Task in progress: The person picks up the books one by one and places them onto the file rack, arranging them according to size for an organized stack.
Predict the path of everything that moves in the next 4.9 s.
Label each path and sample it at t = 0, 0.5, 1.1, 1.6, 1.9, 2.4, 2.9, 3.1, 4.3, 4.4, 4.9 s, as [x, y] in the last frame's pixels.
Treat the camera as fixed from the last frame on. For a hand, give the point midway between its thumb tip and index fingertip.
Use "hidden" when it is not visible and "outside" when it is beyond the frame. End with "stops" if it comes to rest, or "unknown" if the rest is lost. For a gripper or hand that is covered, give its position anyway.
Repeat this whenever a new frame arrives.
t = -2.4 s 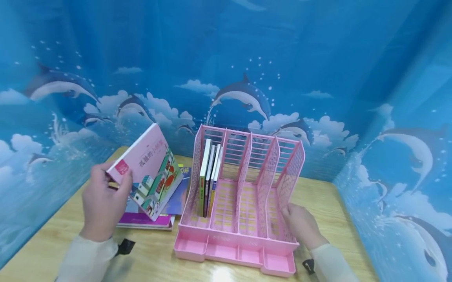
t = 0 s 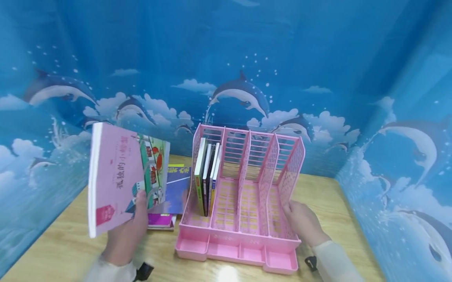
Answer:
pink picture book with green illustration: [129, 177] [180, 169] [232, 161] [240, 172] [241, 178] [228, 170] [221, 165] stops
blue-purple and white book: [175, 190] [175, 190] [175, 190] [175, 190] [175, 190] [175, 190] [175, 190] [175, 190] [175, 190] [175, 190] [154, 185]

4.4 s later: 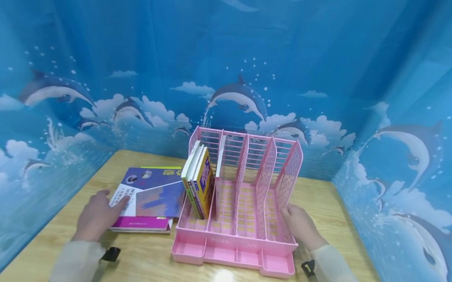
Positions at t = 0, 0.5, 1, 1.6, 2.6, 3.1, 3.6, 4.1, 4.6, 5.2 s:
blue-purple and white book: [150, 192] [151, 190] [150, 191] [145, 190] [160, 169] [138, 166] [137, 166] [134, 166] [129, 167] [109, 180]
left hand: [114, 193] [118, 201] [118, 203] [112, 201] [142, 190] [137, 191] [132, 175] [130, 181] [127, 187] [109, 195]

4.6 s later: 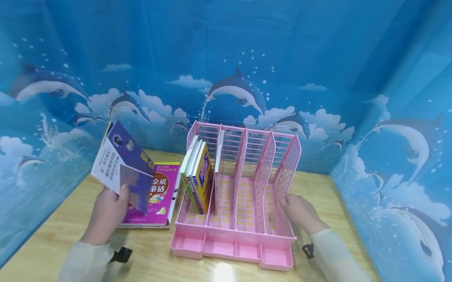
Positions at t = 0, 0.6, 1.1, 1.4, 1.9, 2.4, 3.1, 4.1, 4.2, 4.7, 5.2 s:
blue-purple and white book: [125, 165] [104, 175] [118, 170] [192, 165] [226, 168] [232, 174] [233, 168] [220, 173] [223, 174] stops
left hand: [124, 184] [106, 193] [129, 197] [192, 191] [221, 184] [229, 188] [233, 176] [217, 178] [218, 179] [171, 183] [123, 197]

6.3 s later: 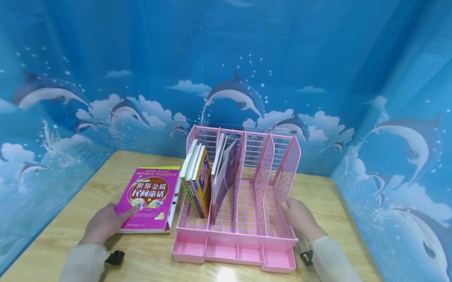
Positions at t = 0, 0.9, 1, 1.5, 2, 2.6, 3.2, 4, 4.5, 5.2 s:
magenta book: [148, 199] [148, 199] [148, 199] [148, 199] [145, 185] [160, 173] [149, 168] [108, 216] [259, 185] [266, 180]
left hand: [125, 209] [125, 206] [125, 207] [125, 208] [120, 190] [148, 187] [145, 189] [164, 203] [259, 201] [263, 195]

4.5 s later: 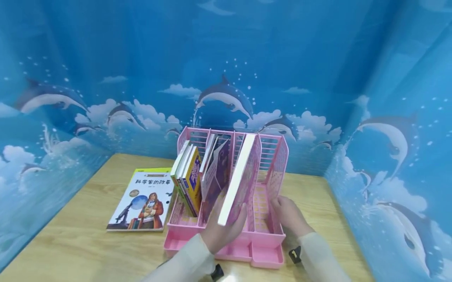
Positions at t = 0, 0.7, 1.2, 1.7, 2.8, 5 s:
magenta book: [242, 180] [253, 177] [252, 180] [240, 173] [225, 177] [225, 177]
left hand: [245, 197] [251, 193] [253, 192] [241, 179] [206, 181] unknown

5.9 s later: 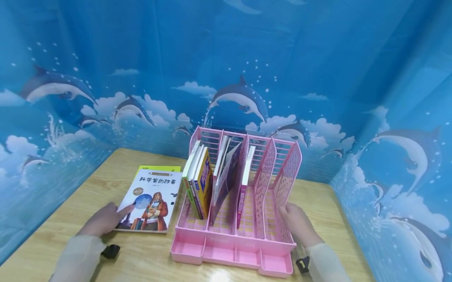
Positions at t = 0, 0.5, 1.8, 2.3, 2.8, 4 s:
white book with scientist illustration: [150, 200] [147, 201] [134, 177] [106, 203] hidden [260, 178]
left hand: [123, 207] [118, 207] [134, 198] [143, 197] unknown

